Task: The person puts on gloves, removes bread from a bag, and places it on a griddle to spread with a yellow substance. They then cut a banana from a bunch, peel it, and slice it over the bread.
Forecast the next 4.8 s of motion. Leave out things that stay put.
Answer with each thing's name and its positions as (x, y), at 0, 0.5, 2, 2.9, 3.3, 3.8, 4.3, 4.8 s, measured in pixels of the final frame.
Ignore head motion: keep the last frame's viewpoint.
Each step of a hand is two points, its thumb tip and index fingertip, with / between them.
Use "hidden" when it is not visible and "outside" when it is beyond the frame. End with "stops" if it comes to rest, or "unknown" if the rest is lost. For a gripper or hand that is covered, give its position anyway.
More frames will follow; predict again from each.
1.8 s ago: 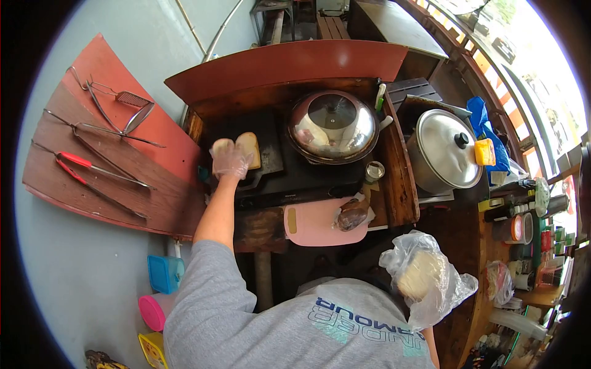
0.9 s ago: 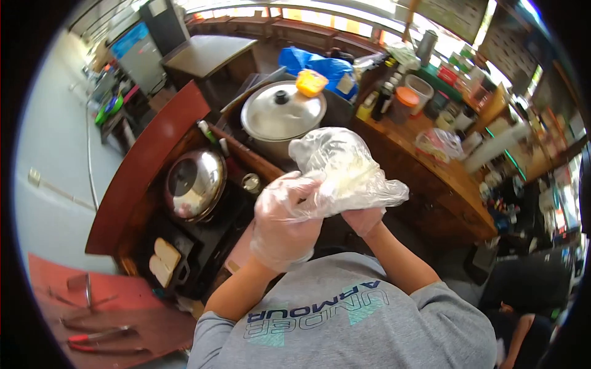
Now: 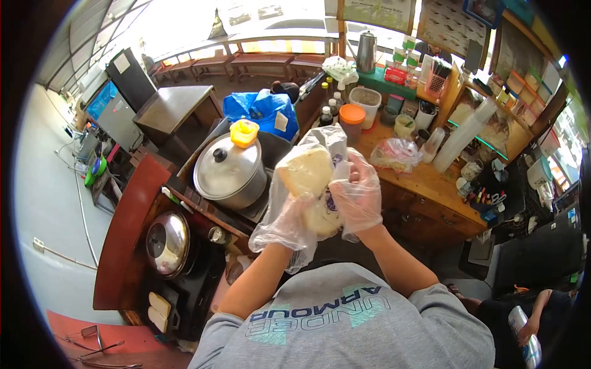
clear plastic bread bag: (307, 184) (338, 153) (361, 171) (385, 159) (405, 164) (405, 152) (441, 164) (409, 222)
left hand: (308, 192)/(314, 178) (314, 162)/(319, 153) (352, 186)/(351, 182) (395, 92)/(412, 87) (420, 79)/(422, 77) (408, 144)/(422, 79) (401, 239)/(403, 230) (428, 206)/(433, 194)
right hand: (330, 187)/(346, 159) (369, 190)/(375, 194) (387, 169)/(368, 156) (403, 170)/(374, 158) (412, 174)/(389, 161) (429, 157)/(410, 143) (459, 152)/(450, 143) (428, 195)/(410, 189)

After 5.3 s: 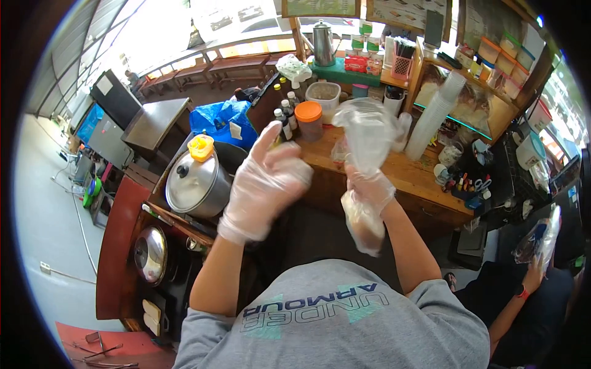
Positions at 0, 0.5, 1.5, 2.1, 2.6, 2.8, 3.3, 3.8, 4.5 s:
clear plastic bread bag: (365, 208) (356, 212) (297, 188) (321, 222) (312, 238) (322, 232) (340, 210) (378, 226) (416, 178)
left hand: (307, 174)/(308, 137) (261, 212)/(254, 214) (274, 191)/(276, 196) (268, 206)/(269, 188) (268, 210)/(265, 208) (278, 207)/(275, 205) (327, 197)/(322, 187) (375, 184)/(373, 184) (375, 189)/(371, 180)
right hand: (339, 173)/(341, 175) (318, 202)/(322, 197) (274, 182)/(269, 172) (281, 210)/(274, 201) (277, 231)/(268, 221) (283, 214)/(286, 203) (325, 174)/(336, 166) (375, 200)/(384, 189) (415, 165)/(422, 166)

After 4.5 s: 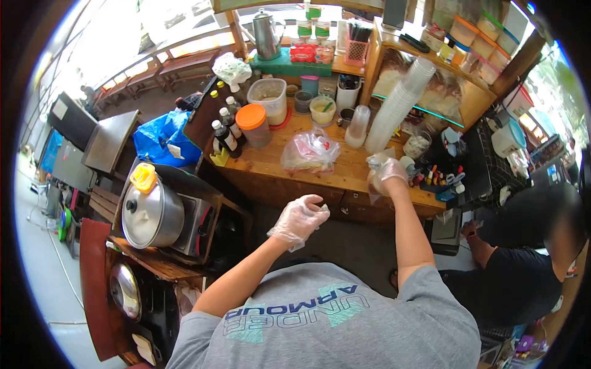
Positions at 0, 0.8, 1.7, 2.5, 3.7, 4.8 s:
left hand: (326, 214)/(322, 201) (290, 189)/(271, 153) (334, 78)/(335, 80) (347, 77)/(345, 78) (344, 70)/(341, 70) (250, 105)/(249, 99)
right hand: (375, 171)/(384, 170) (274, 186)/(263, 171) (337, 169)/(340, 174) (349, 194)/(348, 207) (338, 200)/(339, 207) (278, 145)/(306, 128)

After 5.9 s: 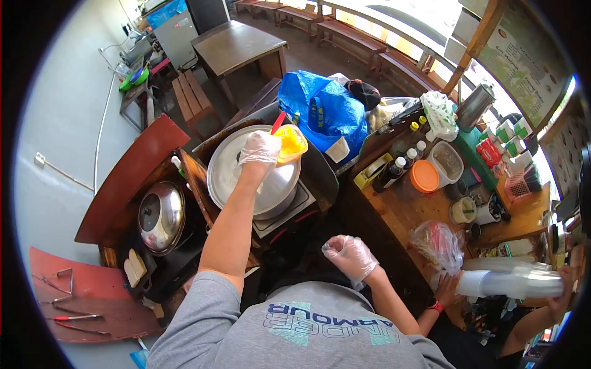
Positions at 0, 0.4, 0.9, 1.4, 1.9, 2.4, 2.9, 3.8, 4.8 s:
small red spatula: (277, 125) (274, 180) (191, 260) (145, 275) (148, 286) (147, 294) (156, 284) (144, 298) (127, 260)
yellow margarine tub: (289, 144) (294, 200) (208, 257) (140, 280) (145, 284) (148, 289) (158, 290) (200, 304) (170, 295)
left hand: (277, 140)/(271, 142) (266, 197)/(262, 198) (179, 277)/(180, 271) (154, 303)/(143, 287) (159, 310)/(146, 293) (159, 313)/(149, 302) (169, 308)/(157, 292) (147, 307)/(150, 307) (125, 268)/(126, 267)
right hand: (327, 251)/(330, 248) (300, 232)/(319, 167) (221, 271)/(220, 228) (157, 290)/(140, 264) (160, 295)/(145, 267) (163, 298)/(145, 273) (172, 303)/(153, 273) (207, 316)/(199, 284) (172, 299)/(175, 290)

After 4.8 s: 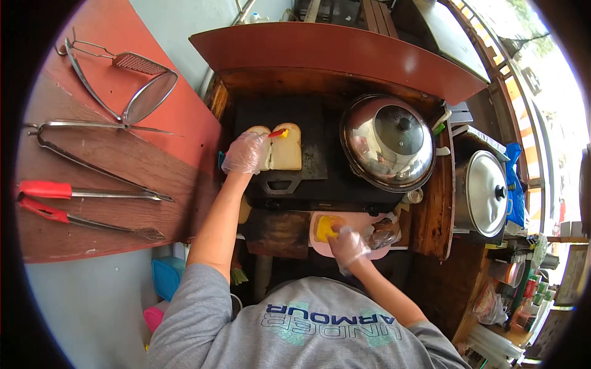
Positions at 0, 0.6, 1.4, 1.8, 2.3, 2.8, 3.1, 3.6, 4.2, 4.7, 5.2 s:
small red spatula: (276, 134) (274, 148) (279, 132) (273, 136) (274, 148) (276, 164) (277, 156) (274, 166) (280, 129) (279, 169) (267, 148)
left hand: (262, 141)/(264, 140) (257, 146)/(261, 146) (266, 134)/(268, 134) (258, 138)/(264, 136) (254, 142)/(257, 142) (256, 165)/(264, 163) (253, 162)/(257, 158) (260, 162)/(263, 163) (267, 133)/(270, 132) (263, 166)/(266, 165) (249, 158)/(258, 149)
right hand: (328, 237)/(336, 226) (296, 168)/(306, 172) (298, 169)/(304, 168) (300, 169)/(305, 169) (300, 169)/(304, 169) (301, 169)/(305, 171) (300, 169)/(304, 169) (301, 168)/(304, 168) (302, 166)/(305, 166) (304, 168)/(308, 165) (301, 170)/(303, 169)

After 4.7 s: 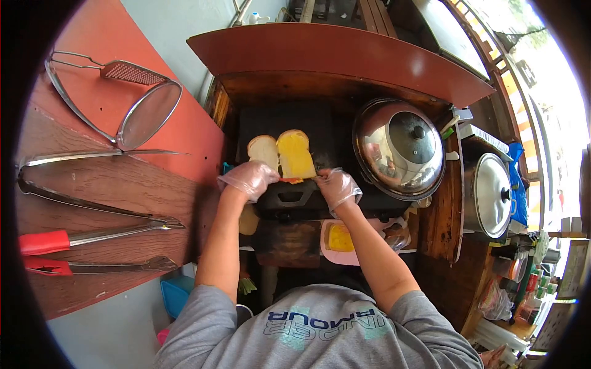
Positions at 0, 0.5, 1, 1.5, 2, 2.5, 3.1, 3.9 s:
small red spatula: (290, 181) (276, 159) (301, 177) (327, 210) (345, 232) (277, 237) (233, 243) (288, 151)
white bread slice: (263, 152) (263, 152) (263, 152) (263, 152) (263, 152) (263, 152) (262, 156) (294, 149)
left hand: (273, 178)/(276, 176) (258, 170)/(267, 161) (286, 185)/(286, 184) (341, 251)/(341, 244) (339, 241)/(338, 239) (275, 251)/(276, 250) (235, 255)/(237, 255) (271, 160)/(272, 156)
right hand: (316, 178)/(319, 175) (314, 181)/(315, 179) (338, 214)/(336, 201) (358, 250)/(356, 240) (348, 247)/(347, 233) (325, 227)/(329, 223) (252, 188)/(247, 182) (309, 163)/(311, 164)

